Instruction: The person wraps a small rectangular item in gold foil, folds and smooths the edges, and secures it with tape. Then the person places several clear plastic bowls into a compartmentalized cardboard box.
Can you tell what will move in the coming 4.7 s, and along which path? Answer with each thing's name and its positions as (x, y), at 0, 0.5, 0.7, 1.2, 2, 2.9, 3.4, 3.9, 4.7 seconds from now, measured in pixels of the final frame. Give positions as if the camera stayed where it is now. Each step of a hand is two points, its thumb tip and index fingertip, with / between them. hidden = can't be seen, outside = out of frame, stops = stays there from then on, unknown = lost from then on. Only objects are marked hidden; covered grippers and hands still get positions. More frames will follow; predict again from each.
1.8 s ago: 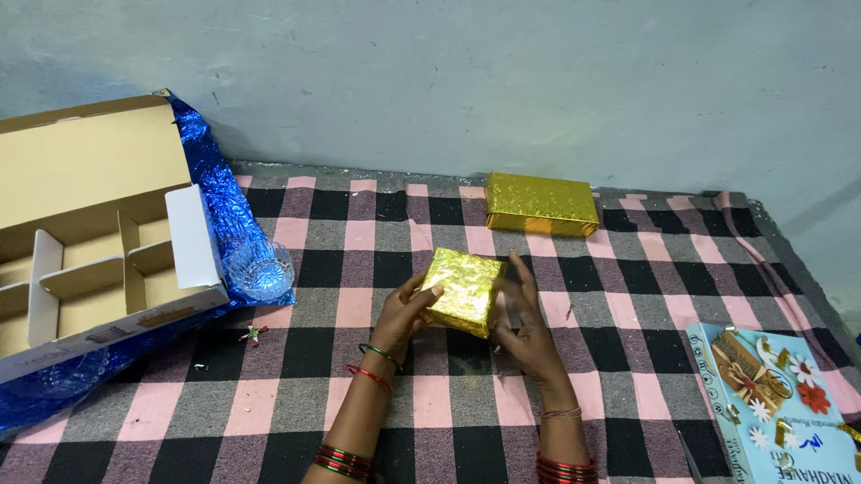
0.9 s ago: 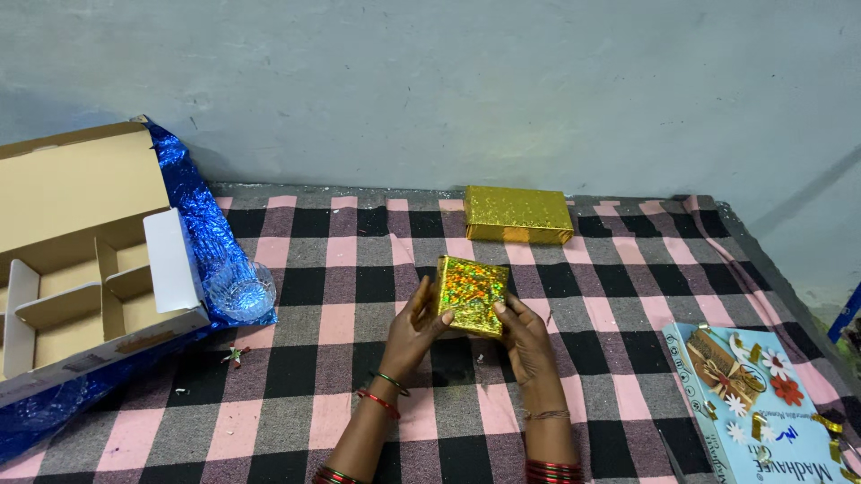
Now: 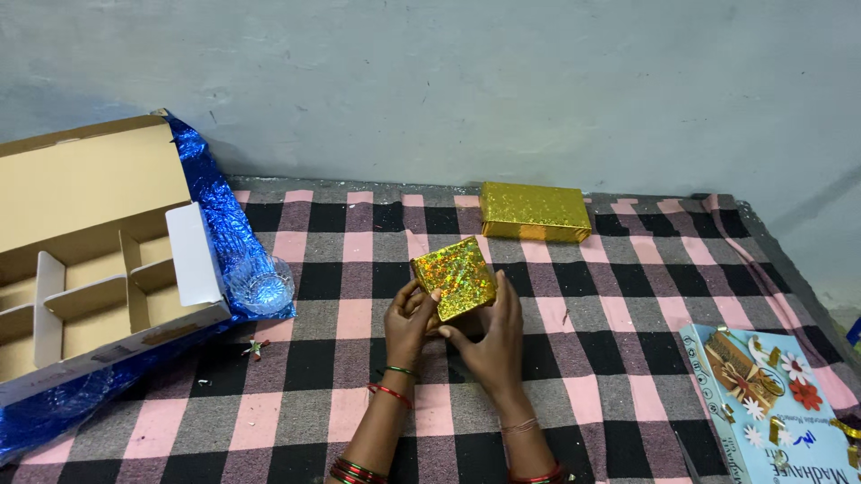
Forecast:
small square gold-wrapped box: (455, 278) (467, 277) (480, 278) (550, 252) (575, 190) (571, 198) stops
left hand: (432, 295)/(421, 281) (449, 298)/(436, 281) (452, 298)/(446, 279) (469, 312)/(451, 285) (474, 320)/(461, 294) (393, 285)/(390, 272) (338, 283)/(335, 268) (252, 300)/(225, 290) (171, 352)/(172, 330)
right hand: (440, 328)/(506, 272) (445, 321)/(516, 277) (456, 315)/(526, 279) (523, 276)/(599, 263) (548, 210)/(615, 192) (414, 323)/(422, 286) (387, 334)/(399, 303) (388, 336)/(399, 306) (401, 325)/(407, 301)

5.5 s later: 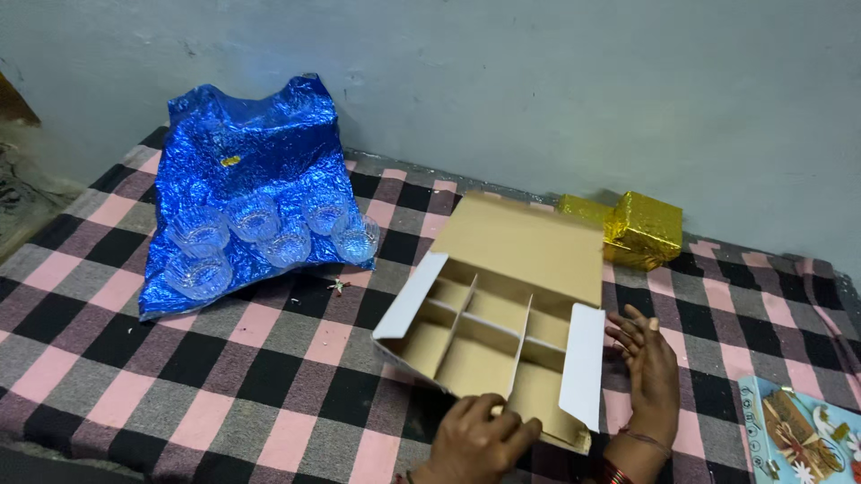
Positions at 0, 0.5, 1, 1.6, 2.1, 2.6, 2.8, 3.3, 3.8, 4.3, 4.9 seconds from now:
cardboard box with compartments: (495, 320) (496, 332) (471, 297) stops
left hand: (525, 434)/(534, 421) (522, 438)/(528, 424) (507, 383)/(518, 374) (531, 339)/(528, 315) (537, 341)/(538, 302) (552, 320)/(550, 318) (548, 320)/(552, 311) (535, 334)/(544, 315) (539, 323)/(552, 307) (535, 326)/(544, 309) (534, 322)/(543, 309)
right hand: (655, 317)/(627, 309) (601, 326)/(602, 305) (561, 317)/(577, 292) (554, 319)/(581, 285) (564, 315)/(585, 290) (560, 321)/(584, 290) (557, 319)/(586, 285) (555, 322)/(587, 287) (554, 320)/(592, 283) (554, 321)/(591, 288) (557, 313)/(592, 284)

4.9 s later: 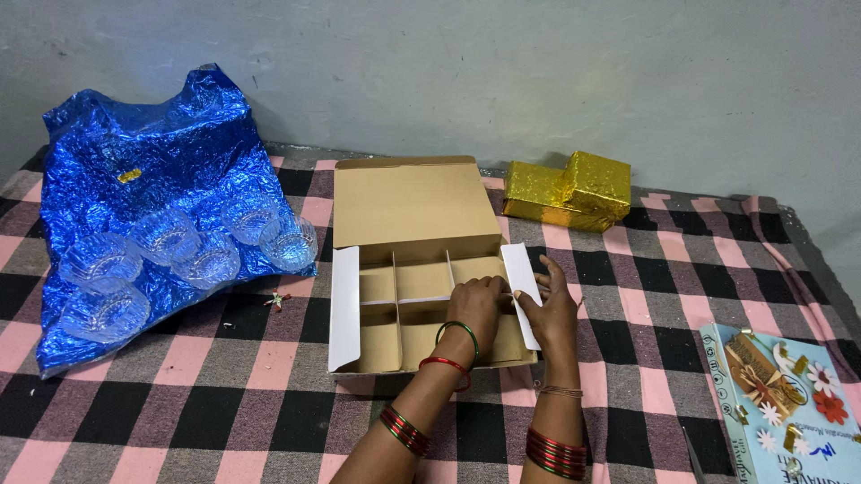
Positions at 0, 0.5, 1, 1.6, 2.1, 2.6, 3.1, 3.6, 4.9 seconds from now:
left hand: (491, 307)/(499, 292) (491, 308)/(499, 292) (496, 304)/(504, 284) (487, 258)/(494, 225) (486, 261)/(495, 229) (482, 253)/(492, 229) (409, 255)/(401, 233) (370, 270)/(328, 248) (370, 293)/(347, 237)
right hand: (513, 293)/(543, 258) (514, 294)/(545, 254) (517, 299)/(552, 254) (512, 297)/(538, 248) (517, 297)/(532, 249) (513, 285)/(525, 247) (533, 274)/(527, 258) (507, 286)/(510, 257) (497, 284)/(526, 252)

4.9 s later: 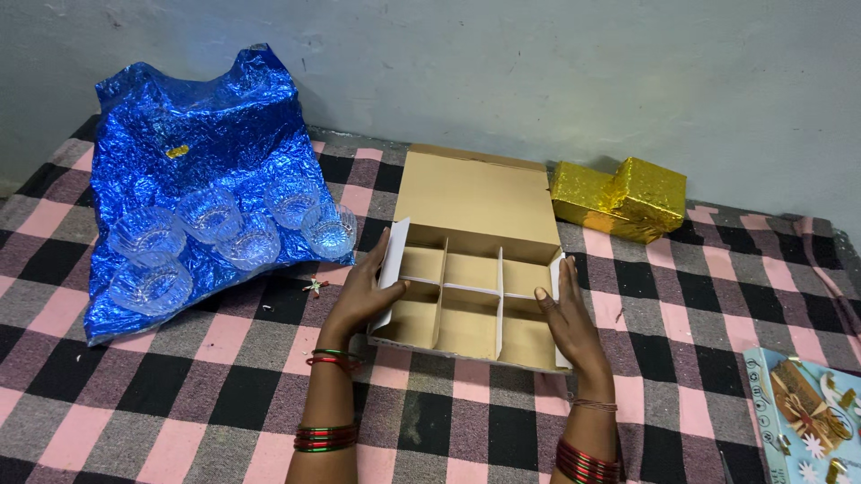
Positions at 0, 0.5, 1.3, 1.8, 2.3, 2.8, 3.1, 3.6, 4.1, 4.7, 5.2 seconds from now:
clear ribbed bowl: (328, 231) (328, 231) (328, 231) (328, 231) (328, 231) (328, 231) (325, 232) (334, 233) (368, 229) (382, 232) (421, 236)
left hand: (405, 286)/(385, 227) (371, 267)/(378, 239) (381, 264)/(376, 248) (396, 271)/(381, 246) (396, 268)/(375, 243) (394, 263)/(380, 245) (383, 264)/(372, 262) (384, 264)/(377, 268) (396, 259)/(348, 220) (393, 264)/(356, 217) (391, 265)/(363, 222)
right hand: (537, 288)/(567, 258) (534, 288)/(565, 260) (552, 284)/(567, 257) (538, 285)/(567, 258) (553, 280)/(576, 253) (460, 275)/(455, 248) (339, 258)/(331, 241) (343, 237)/(334, 233) (400, 227)/(400, 197) (384, 264)/(401, 201) (417, 264)/(443, 208)

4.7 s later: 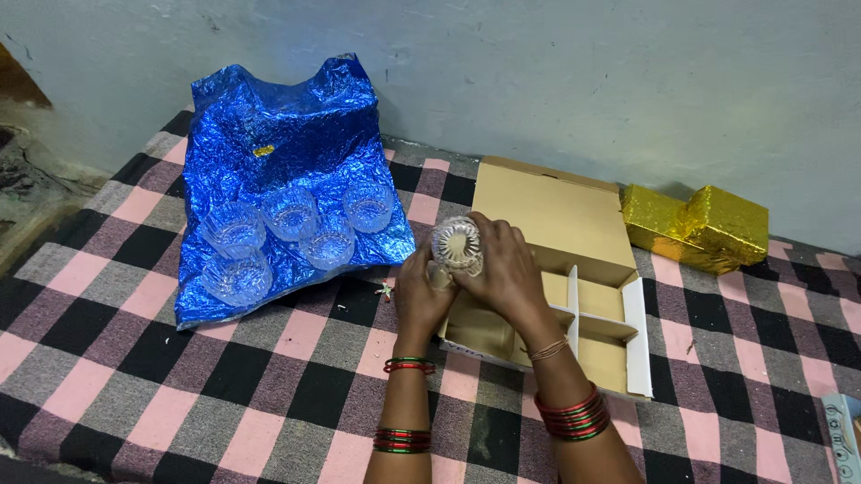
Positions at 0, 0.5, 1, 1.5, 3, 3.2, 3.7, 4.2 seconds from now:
clear ribbed bowl: (456, 246) (493, 253) (485, 262) hidden hidden hidden (488, 266) (488, 266)
clear ribbed bowl: (369, 208) (369, 208) (369, 208) (369, 208) (456, 247) (454, 246) (561, 262) (544, 275)
left hand: (461, 278)/(429, 230) (458, 279)/(432, 235) (456, 279)/(435, 237) (456, 270)/(441, 243) (473, 283)/(438, 220) (465, 278)/(438, 218) (474, 283)/(437, 221) (471, 280)/(444, 231)
right hand: (456, 278)/(478, 217) (486, 280)/(514, 227) (481, 284)/(500, 244) (451, 235)/(460, 214) (453, 248)/(472, 211) (448, 278)/(478, 215) (551, 284)/(588, 244) (532, 299)/(560, 257)

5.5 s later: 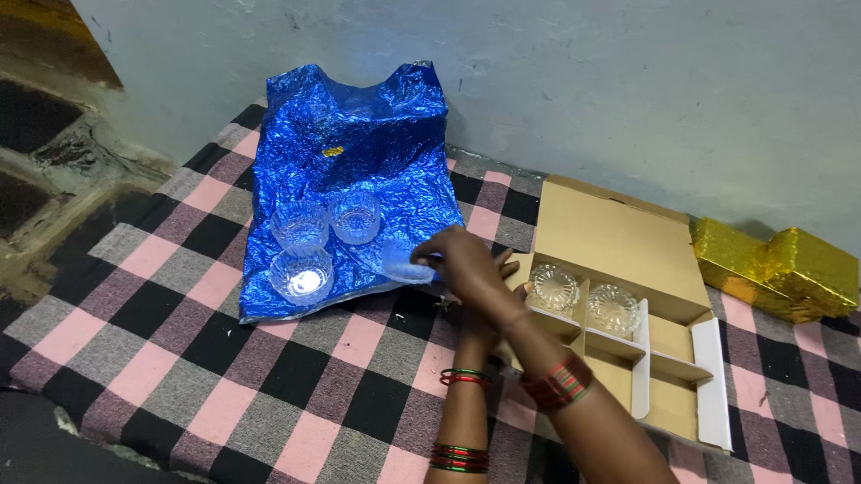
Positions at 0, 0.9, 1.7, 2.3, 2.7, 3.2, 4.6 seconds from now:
clear ribbed bowl: (408, 261) (562, 286) (649, 332) (668, 327) (650, 328) (639, 326) (639, 326)
left hand: (529, 287)/(508, 255) (537, 316)/(543, 255) (546, 342)/(550, 285) (549, 331)/(549, 281) (545, 328)/(545, 284) (531, 298)/(514, 259) (492, 283)/(492, 271)
right hand: (427, 264)/(415, 258) (552, 305)/(601, 262) (628, 351)/(703, 329) (659, 342)/(725, 326) (640, 343)/(695, 326) (702, 362)/(733, 351) (776, 401)/(741, 383)

